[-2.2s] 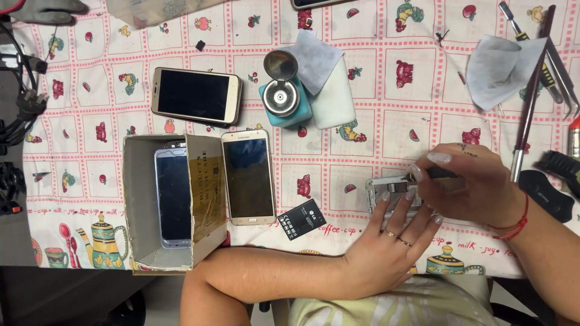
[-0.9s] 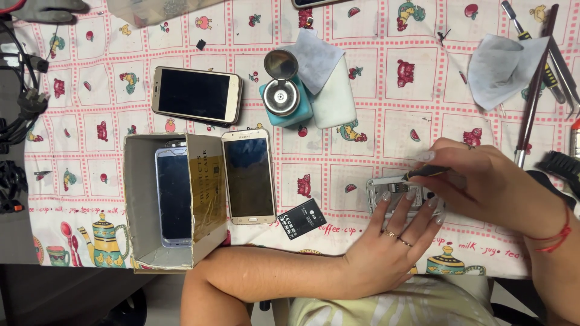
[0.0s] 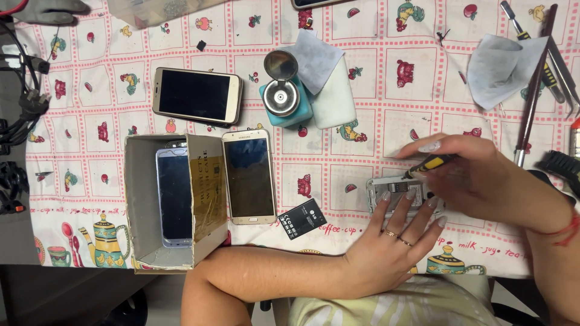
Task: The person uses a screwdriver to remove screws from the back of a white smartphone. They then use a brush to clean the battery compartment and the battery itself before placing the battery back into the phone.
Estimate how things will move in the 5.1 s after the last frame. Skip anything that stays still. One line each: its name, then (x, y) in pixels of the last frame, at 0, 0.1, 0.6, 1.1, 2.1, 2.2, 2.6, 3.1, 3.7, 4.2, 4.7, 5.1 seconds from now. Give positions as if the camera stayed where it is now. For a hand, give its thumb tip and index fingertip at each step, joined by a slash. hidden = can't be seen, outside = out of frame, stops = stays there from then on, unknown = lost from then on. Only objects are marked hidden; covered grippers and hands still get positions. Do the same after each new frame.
black and yellow precision screwdriver: (430, 164) (428, 168) (425, 169) (424, 172) (418, 178) (416, 178) (419, 178) (422, 177) (423, 177) (418, 178) (412, 178) hidden
right hand: (425, 173)/(408, 158) (433, 180)/(405, 167) (429, 181)/(401, 168) (420, 184)/(430, 181) (407, 191)/(420, 183) (403, 191)/(427, 183) (409, 188)/(400, 185) (409, 192)/(415, 176) (426, 186)/(409, 180) (413, 188)/(425, 184) (412, 188)/(424, 181) (432, 205)/(406, 196)

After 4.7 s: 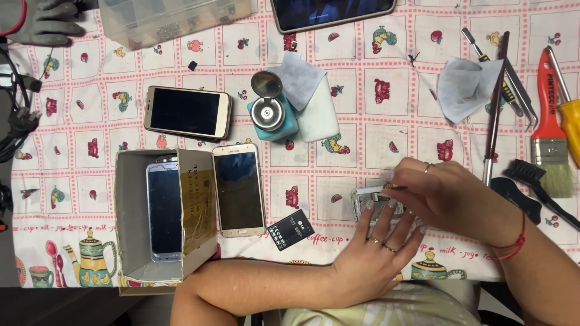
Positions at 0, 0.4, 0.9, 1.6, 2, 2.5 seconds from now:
black and yellow precision screwdriver: (391, 186) hidden hidden (400, 156) stops
right hand: (391, 195)/(402, 188) (411, 211)/(388, 203) (396, 204)/(382, 198) (403, 164)/(402, 147) (422, 151)/(433, 127) (479, 125)/(507, 101)

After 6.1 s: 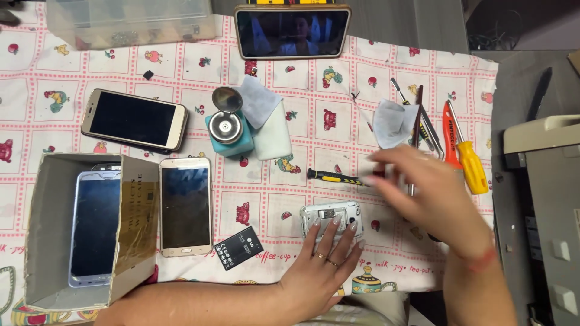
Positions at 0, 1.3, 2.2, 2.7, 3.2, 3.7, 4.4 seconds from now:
black and yellow precision screwdriver: (344, 179) (391, 131) (390, 133) (393, 134) (402, 132) (453, 119) (443, 122)
left hand: (337, 299)/(360, 246) (336, 298)/(363, 247) (349, 277)/(362, 255) (348, 273)/(361, 256) (348, 276)/(361, 257) (348, 280)/(362, 260) (349, 282)/(361, 262)
right hand: (372, 183)/(378, 162) (365, 140)/(373, 137) (365, 142)/(374, 138) (368, 142)/(377, 140) (375, 139)/(385, 136) (423, 119)/(435, 120) (418, 128)/(426, 126)

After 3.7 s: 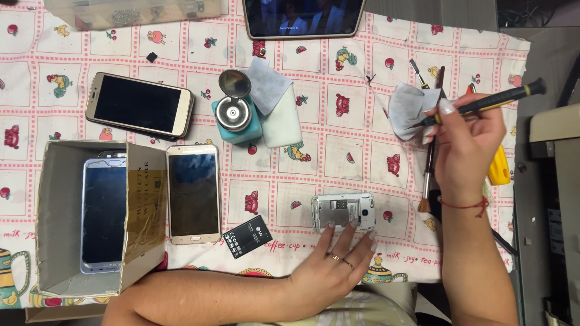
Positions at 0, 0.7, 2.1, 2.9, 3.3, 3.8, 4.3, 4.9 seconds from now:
black and yellow precision screwdriver: (480, 104) (469, 107) (470, 112) (494, 113) (398, 138) (386, 136) (389, 135) (442, 129)
white smartphone with open back: (343, 212) (343, 216) (343, 215) (343, 216) (343, 216) (341, 225) (357, 243) (353, 231)
stained pale blue wipe: (413, 109) (413, 109) (414, 104) (444, 83) stops
left hand: (357, 269)/(372, 249) (358, 271)/(372, 251) (358, 270)/(372, 252) (358, 270)/(372, 251) (357, 271)/(372, 253) (360, 275)/(373, 257) (365, 289)/(380, 279) (363, 273)/(377, 258)
right hand: (445, 104)/(458, 105) (439, 114)/(447, 111) (462, 97)/(464, 103) (481, 94)/(480, 92) (386, 140)/(377, 128) (378, 146)/(364, 122) (371, 147)/(367, 116) (427, 126)/(420, 109)

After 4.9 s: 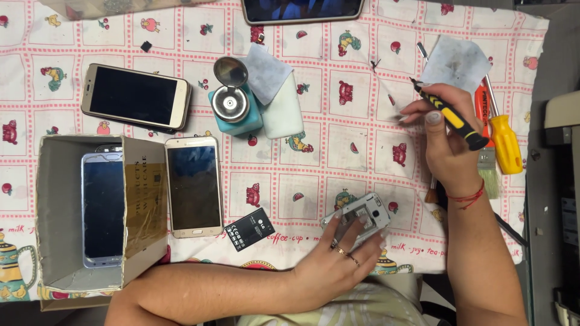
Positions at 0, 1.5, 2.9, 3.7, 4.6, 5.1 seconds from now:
black and yellow precision screwdriver: (450, 115) (415, 117) (404, 124) (384, 132) (382, 132) (375, 158)
white smartphone with open back: (356, 222) (342, 184) (348, 190) (351, 199) stops
left hand: (367, 264)/(381, 249) (356, 265)/(377, 231) (355, 266)/(374, 226) (356, 251)/(367, 227) stops
right hand: (434, 112)/(428, 93) (386, 123)/(386, 123) (374, 138)/(376, 144) (358, 147)/(359, 150) (357, 148)/(357, 150) (350, 169)/(352, 165)

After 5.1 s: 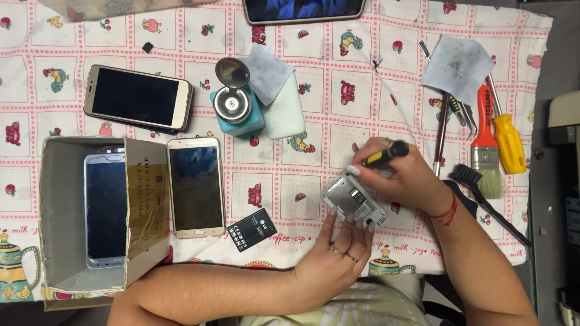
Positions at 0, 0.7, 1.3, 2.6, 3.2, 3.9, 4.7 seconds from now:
black and yellow precision screwdriver: (378, 158) (375, 158) (382, 159) (387, 166) (383, 171) stops
white smartphone with open back: (353, 201) (354, 202) (354, 203) (342, 206) stops
left hand: (358, 252)/(371, 228) (361, 254)/(371, 232) (367, 259)/(389, 238) (350, 282)/(375, 225) stops
right hand: (353, 169)/(355, 166) (355, 177)/(395, 126) (373, 164)/(390, 141) (383, 179)/(393, 162) (382, 181)/(377, 164) (370, 184)/(373, 173) (365, 183)/(383, 162)

